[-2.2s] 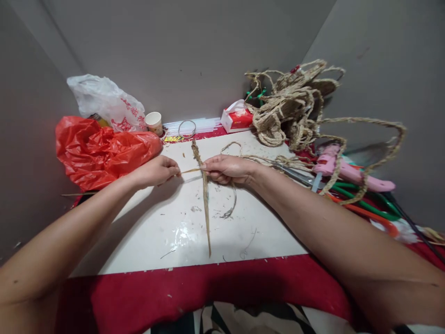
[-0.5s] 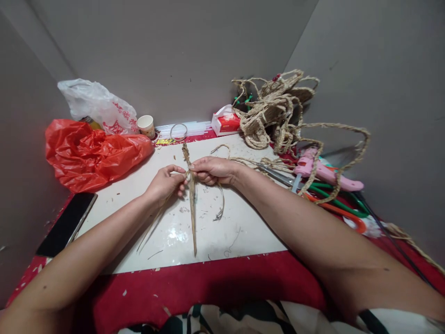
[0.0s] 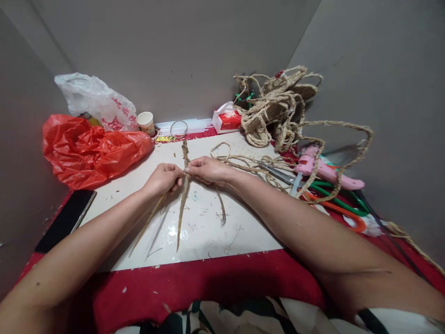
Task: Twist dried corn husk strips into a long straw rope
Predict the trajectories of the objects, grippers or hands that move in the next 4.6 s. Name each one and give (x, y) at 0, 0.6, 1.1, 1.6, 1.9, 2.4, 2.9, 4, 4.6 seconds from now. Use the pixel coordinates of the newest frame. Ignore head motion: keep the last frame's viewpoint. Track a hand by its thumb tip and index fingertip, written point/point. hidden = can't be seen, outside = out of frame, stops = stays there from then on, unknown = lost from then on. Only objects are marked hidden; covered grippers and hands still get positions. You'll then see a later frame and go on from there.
left hand: (186, 174)/(183, 178) (186, 178)/(184, 158) (195, 187)/(200, 159) (182, 179)/(181, 168) (194, 177)/(194, 178) (193, 176)/(191, 184) (192, 176)/(192, 183) (195, 175)/(190, 179) (190, 178)/(189, 186)
right hand: (181, 171)/(192, 175) (185, 174)/(192, 174) (187, 175)/(192, 174) (190, 177)/(189, 176) (193, 175)/(192, 167) (197, 177)/(189, 159) (201, 178)/(193, 166) (194, 168)/(199, 179) (190, 173)/(196, 180)

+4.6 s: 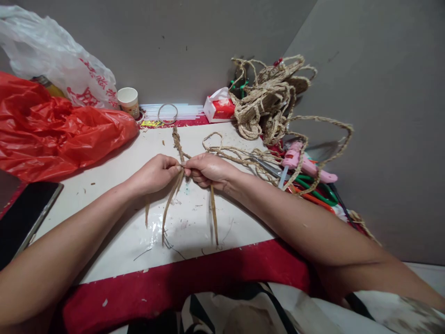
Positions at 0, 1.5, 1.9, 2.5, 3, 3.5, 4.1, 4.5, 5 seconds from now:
left hand: (182, 170)/(180, 179) (184, 170)/(184, 177) (187, 167)/(182, 179) (189, 168)/(184, 174) (192, 169)/(188, 176) (184, 171)/(182, 182) (201, 196)/(193, 208) (186, 170)/(184, 175) (187, 174)/(186, 181)
right hand: (181, 164)/(189, 172) (190, 172)/(194, 180) (187, 178)/(187, 188) (192, 156)/(199, 165) (180, 164)/(198, 174) (183, 167)/(190, 177) (185, 170)/(186, 174) (185, 171)/(188, 175) (190, 176)/(192, 185)

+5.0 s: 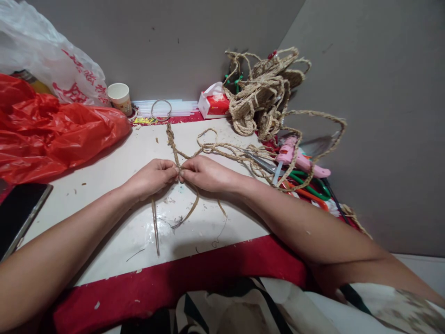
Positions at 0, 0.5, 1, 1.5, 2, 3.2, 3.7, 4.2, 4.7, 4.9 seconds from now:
right hand: (183, 174)/(186, 184) (182, 179)/(187, 189) (183, 182)/(198, 195) (174, 166)/(185, 177) (178, 169)/(184, 177) (178, 175)/(180, 181) (183, 177)/(190, 184) (182, 190)/(186, 199) (197, 162)/(212, 176) (201, 150)/(209, 161)

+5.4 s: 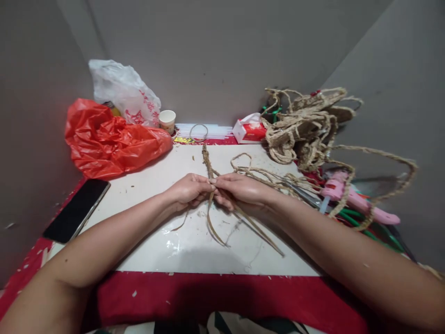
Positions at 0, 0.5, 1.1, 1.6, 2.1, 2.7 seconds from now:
red plastic bag: (113, 142) (113, 142) (113, 142) (113, 142) (118, 146) (123, 155)
left hand: (216, 189)/(215, 194) (215, 186)/(210, 191) (210, 187)/(207, 198) (213, 220)/(211, 223) (128, 128)/(126, 132) (121, 170)/(111, 180)
right hand: (206, 182)/(217, 193) (208, 181)/(224, 188) (209, 184)/(219, 193) (207, 187)/(213, 192) (203, 188)/(208, 194) (201, 187)/(206, 195)

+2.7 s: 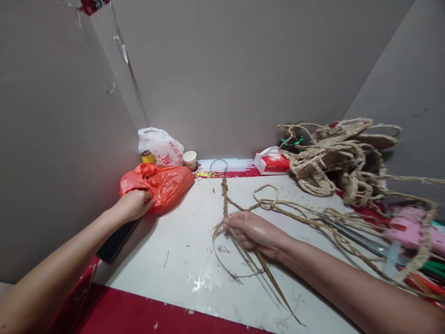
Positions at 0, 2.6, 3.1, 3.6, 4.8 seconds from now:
left hand: (155, 200)/(147, 208) (156, 188)/(160, 181) unknown

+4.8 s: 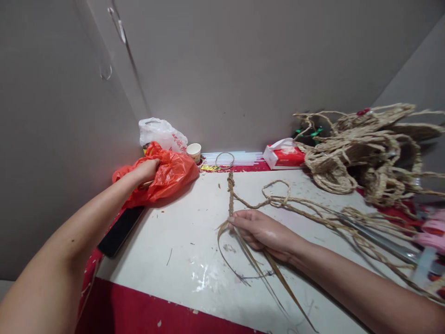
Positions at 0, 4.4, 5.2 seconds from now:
bunch of dried corn husk strips: hidden (145, 168) (102, 134)
left hand: (159, 174)/(160, 169) (143, 174)/(146, 172) (112, 126)/(115, 135)

